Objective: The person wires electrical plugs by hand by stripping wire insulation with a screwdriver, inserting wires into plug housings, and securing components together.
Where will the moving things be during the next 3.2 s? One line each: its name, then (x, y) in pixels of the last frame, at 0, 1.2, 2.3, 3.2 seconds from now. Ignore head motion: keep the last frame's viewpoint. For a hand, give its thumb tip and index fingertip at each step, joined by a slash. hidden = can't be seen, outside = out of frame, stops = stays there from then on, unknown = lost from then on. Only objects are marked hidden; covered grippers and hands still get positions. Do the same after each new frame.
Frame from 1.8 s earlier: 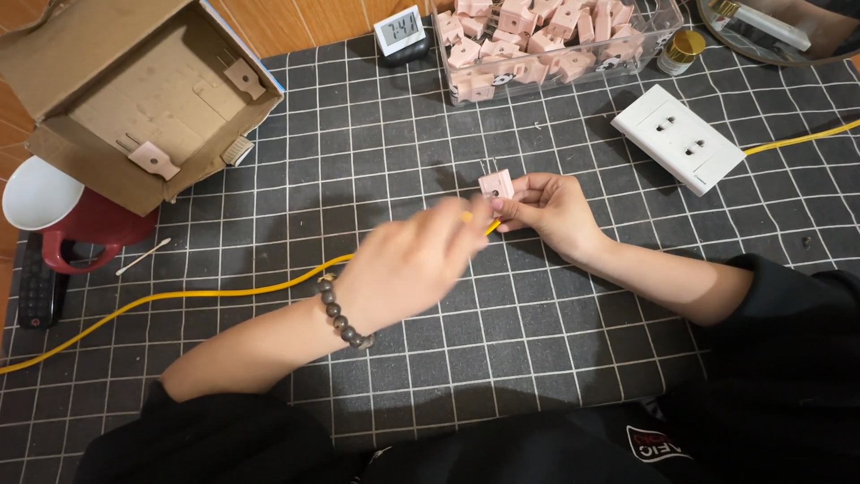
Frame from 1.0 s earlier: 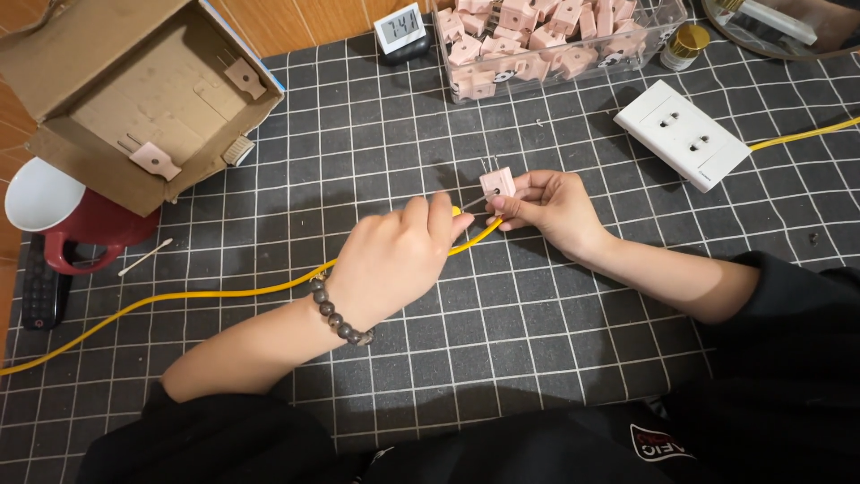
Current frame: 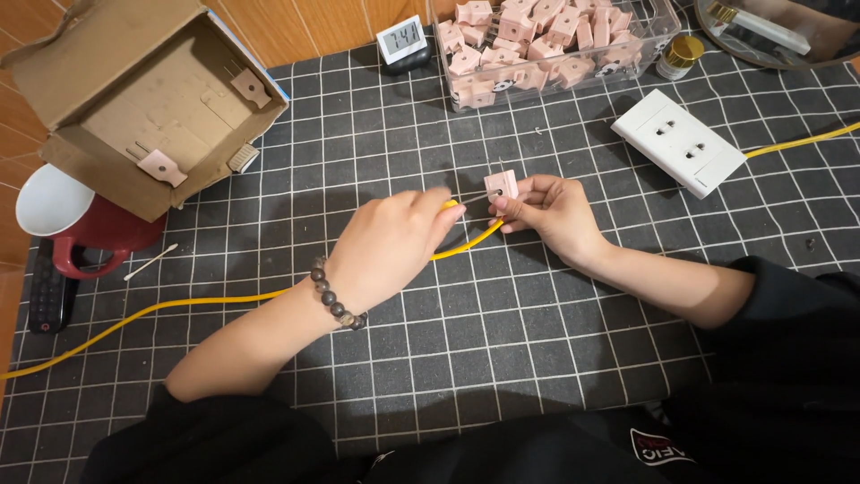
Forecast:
pink plug with yellow cord: (501, 188) (505, 189) (493, 231) (463, 203)
yellow and blue screwdriver: (451, 204) (416, 169) (392, 175) (392, 175)
white power strip: (679, 142) (679, 142) (679, 142) (524, 208)
left hand: (453, 215)/(447, 196) (411, 184)/(409, 173) (492, 243)/(499, 208) (459, 210)/(463, 181)
right hand: (490, 200)/(496, 198) (519, 173)/(489, 181) (503, 200)/(502, 244) (525, 253)/(530, 171)

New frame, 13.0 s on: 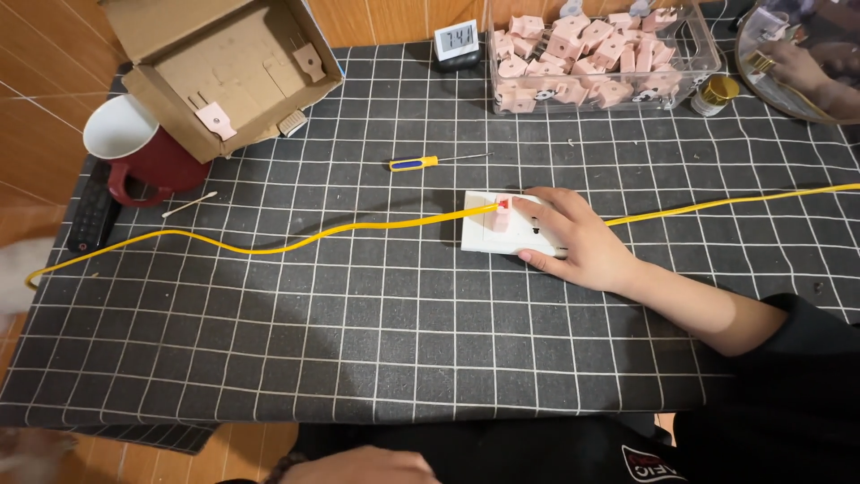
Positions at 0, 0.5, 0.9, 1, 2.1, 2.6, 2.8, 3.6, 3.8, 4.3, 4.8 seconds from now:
right hand: (523, 256)/(516, 203) (518, 251)/(516, 195) (520, 251)/(529, 173) (519, 251)/(520, 187) (526, 257)/(529, 189) (526, 257)/(528, 186) (525, 257)/(521, 199) stops

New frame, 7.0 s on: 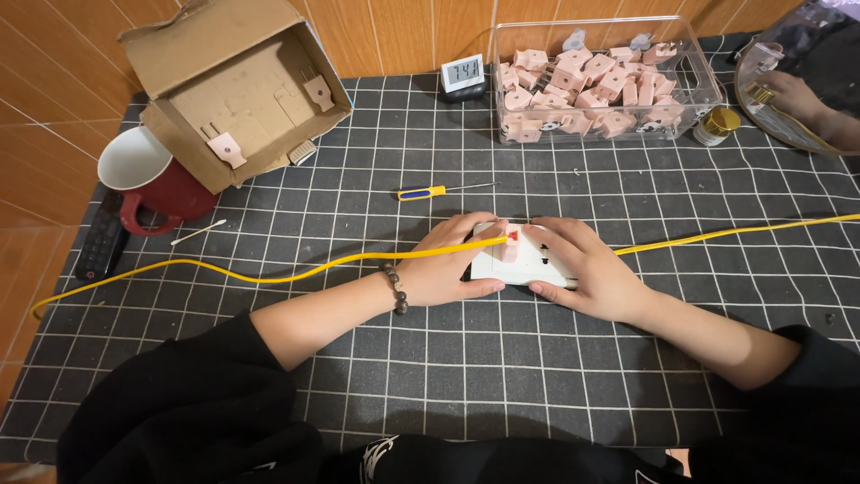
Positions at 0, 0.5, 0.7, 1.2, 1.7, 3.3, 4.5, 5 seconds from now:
pink plug with yellow cord: (509, 245) (509, 245) (509, 245) (509, 245) (513, 245) (560, 251) stops
right hand: (532, 286)/(527, 226) (531, 287)/(526, 228) (533, 288)/(533, 219) (532, 289)/(527, 228) (511, 277)/(510, 223) unknown

